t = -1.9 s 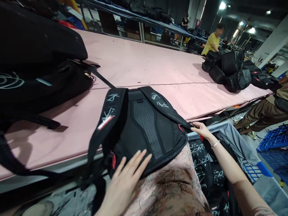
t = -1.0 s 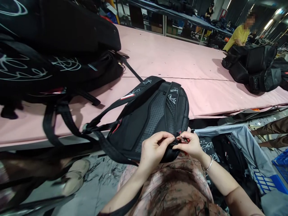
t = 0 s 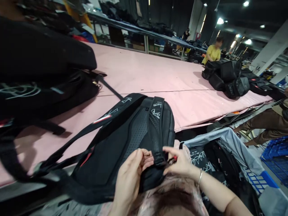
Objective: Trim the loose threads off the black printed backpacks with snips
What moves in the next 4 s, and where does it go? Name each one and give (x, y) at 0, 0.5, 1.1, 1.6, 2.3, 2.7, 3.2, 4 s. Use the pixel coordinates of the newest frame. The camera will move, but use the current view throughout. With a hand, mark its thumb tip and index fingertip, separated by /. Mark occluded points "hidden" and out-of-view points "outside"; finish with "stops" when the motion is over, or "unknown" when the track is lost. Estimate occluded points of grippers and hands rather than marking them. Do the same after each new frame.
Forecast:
black printed backpack: (130, 146) (133, 147) (127, 149) (124, 149) (124, 149) (124, 148) (119, 152) (121, 151)
red-handled thread snips: (172, 160) (171, 162) (174, 160) (161, 157) (163, 161) (164, 160) (175, 149) (165, 137)
left hand: (144, 152)/(147, 155) (153, 151)/(147, 159) (138, 153)/(143, 154) (142, 156)/(141, 161) (145, 156)/(145, 159) (147, 157)/(146, 160) (156, 140)/(149, 129) (154, 137)/(155, 137)
right hand: (162, 170)/(162, 151) (167, 166)/(160, 165) (169, 167)/(170, 156) (161, 160)/(160, 158) (163, 165)/(161, 159) (162, 163)/(161, 161) (171, 143)/(171, 140) (167, 139)/(166, 137)

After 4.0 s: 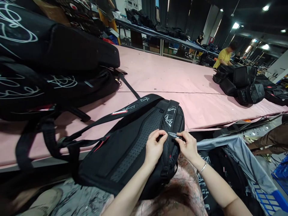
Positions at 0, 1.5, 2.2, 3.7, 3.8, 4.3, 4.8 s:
black printed backpack: (137, 144) hidden hidden (148, 144) (149, 142) (157, 139) (158, 140)
red-handled thread snips: (176, 137) hidden (197, 160) (180, 171) (177, 169) (174, 167) (173, 169)

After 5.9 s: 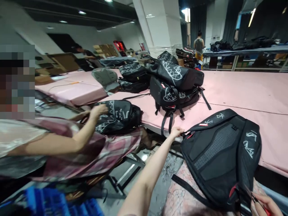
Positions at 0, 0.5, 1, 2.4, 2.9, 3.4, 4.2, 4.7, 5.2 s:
black printed backpack: (220, 159) (215, 147) (212, 148) (219, 144) (217, 154) (232, 125) (233, 114) (233, 108) (233, 110)
red-handled thread snips: (256, 201) hidden hidden (214, 159) (264, 163) (262, 156) (253, 133) (218, 122) (227, 133)
left hand: (184, 130)/(183, 133) (191, 143)/(190, 144) (195, 151)/(195, 153) (186, 143)/(187, 146) (196, 133)/(194, 131) (196, 124)/(193, 116) (199, 109)/(197, 109) (195, 109)/(196, 111) (198, 111)/(199, 103)

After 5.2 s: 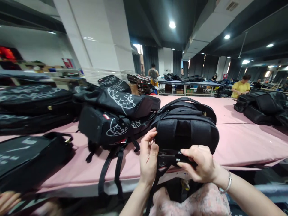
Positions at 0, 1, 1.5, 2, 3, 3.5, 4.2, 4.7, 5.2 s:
black printed backpack: (186, 132) (183, 137) (186, 134) (187, 135) (169, 143) (189, 152) (183, 158) (187, 155) (186, 155)
red-handled thread snips: (184, 157) (181, 149) (187, 135) (184, 132) (198, 157) (215, 178) (205, 183) (218, 179) (215, 178)
left hand: (155, 142)/(156, 133) (169, 123)/(168, 115) (171, 115)/(169, 119) (171, 117)/(171, 120) (140, 141)/(138, 137) (179, 192)/(177, 182) (162, 179)/(162, 177) (162, 175)/(163, 169) (161, 174)/(164, 171)
right hand: (181, 166)/(182, 156) (179, 151)/(176, 137) (184, 134)/(184, 131) (181, 132)/(182, 129) (196, 154)/(191, 152) (213, 180)/(213, 178) (206, 183)/(202, 178) (215, 178)/(216, 177) (212, 182)/(215, 181)

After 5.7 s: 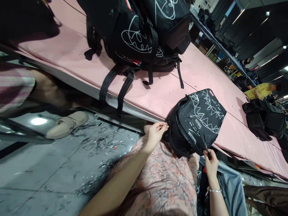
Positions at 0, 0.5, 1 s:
red-handled thread snips: (208, 154) (186, 137) (184, 134)
right hand: (205, 152)/(206, 153) (178, 135)/(180, 135) (174, 130)/(177, 133)

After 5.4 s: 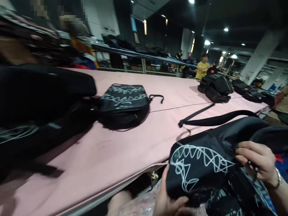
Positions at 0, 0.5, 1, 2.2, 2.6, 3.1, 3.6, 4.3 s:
black printed backpack: (214, 159) (141, 181) (155, 173) (149, 161) stops
red-handled thread snips: (252, 165) (160, 152) (194, 169) hidden (202, 182) (204, 177) (203, 205) (198, 207)
right hand: (238, 158)/(237, 156) (155, 153)/(151, 155) (189, 169)/(186, 165) unknown

